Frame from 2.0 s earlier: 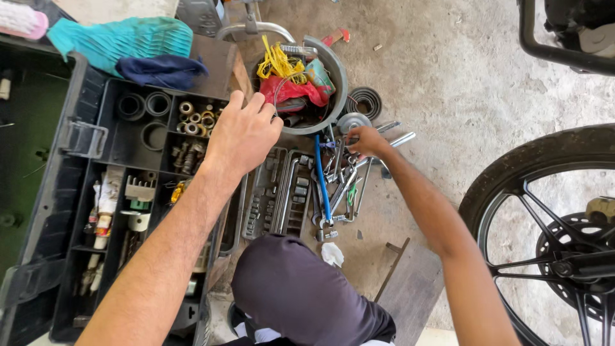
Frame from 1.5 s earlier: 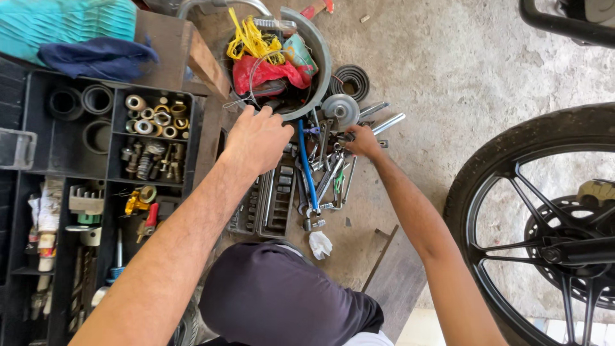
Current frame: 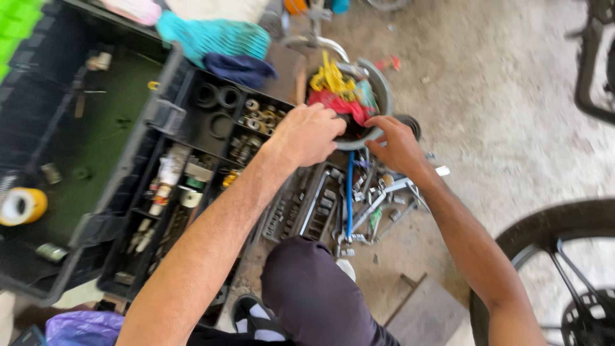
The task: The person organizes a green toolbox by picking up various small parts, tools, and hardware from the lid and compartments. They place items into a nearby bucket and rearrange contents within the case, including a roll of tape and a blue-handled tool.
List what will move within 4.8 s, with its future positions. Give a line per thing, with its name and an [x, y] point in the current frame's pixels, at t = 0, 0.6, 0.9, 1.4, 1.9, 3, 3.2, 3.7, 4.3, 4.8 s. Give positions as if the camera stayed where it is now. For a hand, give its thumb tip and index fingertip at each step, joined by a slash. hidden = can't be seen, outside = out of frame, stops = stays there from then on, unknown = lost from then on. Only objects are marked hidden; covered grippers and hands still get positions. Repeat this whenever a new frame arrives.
brass ring fitting: hidden hidden [159, 101] [159, 101] [159, 101] [159, 101] [159, 101] [159, 101] [159, 101] [146, 94]
left hand: [333, 147]/[336, 135] [166, 64]/[162, 58] [117, 70]/[114, 62] [159, 117]/[145, 79] [159, 121]/[152, 98] [145, 110]/[147, 107] [144, 109]/[146, 107] [141, 108]/[143, 104] [130, 97]/[126, 87] [120, 97]/[109, 82]
right hand: [368, 145]/[367, 125] [237, 98]/[221, 76] [162, 74]/[139, 59] [164, 69]/[150, 67] [175, 73]/[171, 75] [187, 82]/[192, 83] [191, 83]/[196, 85] [184, 87]/[185, 84] [146, 75]/[151, 76] [138, 94]/[146, 82]

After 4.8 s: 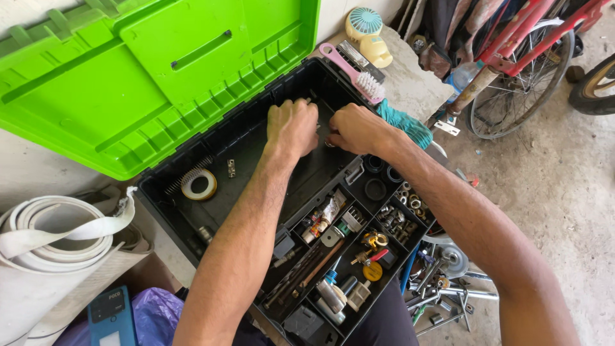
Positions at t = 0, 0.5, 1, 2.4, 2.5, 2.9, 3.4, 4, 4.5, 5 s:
silver hose clamp ring: hidden [334, 117] [342, 158] [359, 261] [361, 264] [361, 264] [360, 263] [348, 267] stops
brass ring fitting: [330, 142] [370, 172] [351, 261] hidden hidden hidden hidden hidden hidden hidden
small metal washer: hidden hidden hidden [399, 242] [395, 243] [433, 219] [430, 221] hidden hidden hidden
left hand: [308, 135]/[307, 122] [332, 125]/[324, 113] [344, 170]/[336, 151] [363, 274]/[354, 255] [365, 277]/[355, 256] [364, 274]/[361, 251] [357, 266]/[364, 257] [337, 256]/[335, 253] [286, 242]/[287, 235] [239, 206]/[234, 202]
right hand: [329, 141]/[337, 134] [379, 170]/[378, 163] [356, 271]/[357, 261] [399, 243]/[398, 221] [396, 240]/[388, 228] [433, 223]/[432, 213] [424, 236]/[426, 228] [378, 251]/[372, 245] [368, 255]/[363, 249] [336, 200]/[329, 192]

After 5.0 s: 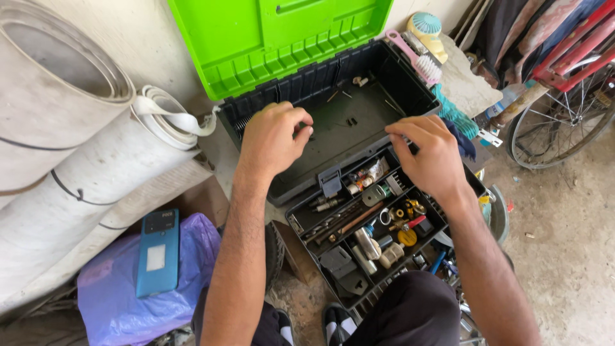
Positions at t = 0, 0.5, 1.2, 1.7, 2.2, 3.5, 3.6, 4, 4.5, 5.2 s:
small flat metal clip: [293, 123] [293, 123] [293, 123] [293, 123] [293, 123] [302, 149] [304, 175] [307, 204] hidden hidden
left hand: [310, 131]/[307, 127] [318, 130]/[313, 113] [311, 125]/[308, 113] [297, 115]/[298, 112] [278, 97]/[282, 95] [277, 95]/[280, 92] [279, 104]/[281, 98] [275, 127]/[274, 123] [271, 133]/[268, 127] [265, 127]/[263, 118]
right hand: [395, 138]/[391, 128] [379, 87]/[371, 83] [359, 92]/[354, 85] [350, 98]/[348, 91] [337, 95]/[335, 90] [305, 157]/[304, 149] [307, 184]/[306, 178] [291, 217]/[294, 214] [299, 221]/[300, 217] [295, 157]/[289, 160]

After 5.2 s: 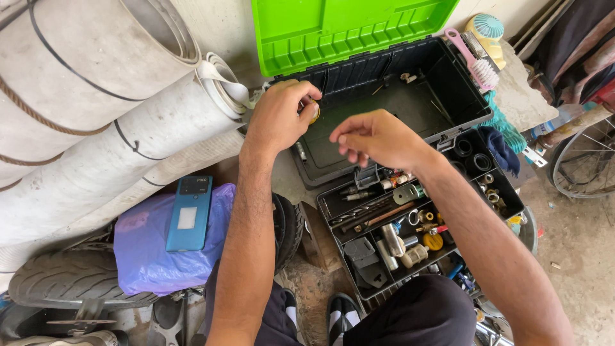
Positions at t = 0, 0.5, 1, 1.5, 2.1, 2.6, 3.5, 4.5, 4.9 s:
yellow tape roll: [311, 111] [311, 111] [315, 112] [319, 113] [361, 100] [388, 127] [404, 152] [408, 155] [421, 168]
long metal coil spring: hidden [313, 93] [311, 98] [318, 97] [392, 93] [446, 178] [404, 201] [382, 201] [382, 201]
left hand: [315, 107]/[315, 98] [308, 89]/[307, 84] [312, 129]/[309, 115] [311, 121]/[310, 113] [355, 125]/[354, 113] [382, 144]/[379, 133] [396, 171]/[392, 157] [398, 175]/[394, 163] [412, 188]/[406, 176]
right hand: [340, 141]/[333, 143] [319, 101]/[322, 91] [316, 103]/[325, 93] [325, 103]/[331, 88] [401, 104]/[407, 90] [445, 184]/[444, 169] [426, 204]/[413, 192] [422, 225]/[423, 222] [397, 250]/[411, 240]

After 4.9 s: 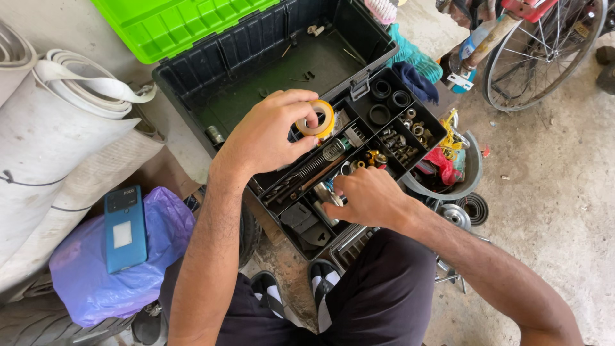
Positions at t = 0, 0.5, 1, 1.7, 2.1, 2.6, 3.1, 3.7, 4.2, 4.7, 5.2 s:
yellow tape roll: [316, 119] [293, 109] [273, 104] [255, 104] [271, 112] [321, 134] [343, 148] [347, 151] [344, 145] [352, 149] [351, 147]
silver cylindrical metal fitting: [327, 194] [320, 195] [276, 159] [285, 163] [299, 152] [299, 152] hidden hidden hidden hidden hidden
small whitish threaded fitting: hidden hidden hidden hidden hidden hidden hidden hidden [356, 170] [428, 129] [379, 159]
left hand: [315, 142]/[305, 131] [293, 133]/[282, 119] [275, 126]/[264, 111] [258, 126]/[246, 114] [271, 135]/[260, 123] [318, 152]/[311, 142] [338, 167]/[330, 156] [342, 169]/[337, 159] [338, 161]/[334, 153] [347, 168]/[342, 159] [346, 163]/[340, 156]
right hand: [327, 208]/[342, 194] [318, 206]/[325, 192] [283, 177]/[288, 164] [296, 159]/[287, 148] [317, 154]/[313, 146] [348, 195]/[345, 179] [371, 178]/[360, 168] [359, 199]/[363, 186] [351, 179]/[353, 170] [441, 122]/[426, 124] [368, 171]/[368, 153]

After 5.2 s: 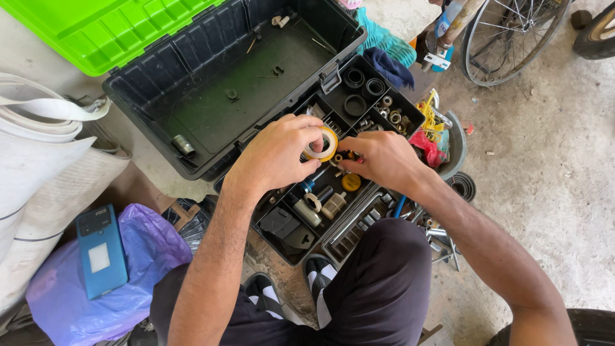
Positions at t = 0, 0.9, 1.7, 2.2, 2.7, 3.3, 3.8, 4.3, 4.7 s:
yellow tape roll: [320, 144] [314, 135] [328, 134] [359, 92] [345, 94] [346, 101] [345, 92] [354, 89] [386, 113]
small whitish threaded fitting: [352, 154] [393, 111] [388, 119] hidden hidden hidden hidden hidden hidden
left hand: [316, 161]/[309, 155] [314, 156]/[303, 146] [327, 155]/[317, 143] [353, 110]/[360, 85] [335, 88]/[341, 59] [337, 69]/[337, 58] [337, 68]/[335, 60] [344, 69]/[347, 56] [361, 154]/[364, 144]
right hand: [342, 167]/[340, 149] [403, 93]/[394, 118] [366, 120]/[364, 111] [370, 89]/[371, 95] [354, 86]/[355, 84] [342, 92]/[351, 88] [346, 77]/[356, 85] [354, 75]/[367, 79] [389, 99]/[398, 101]

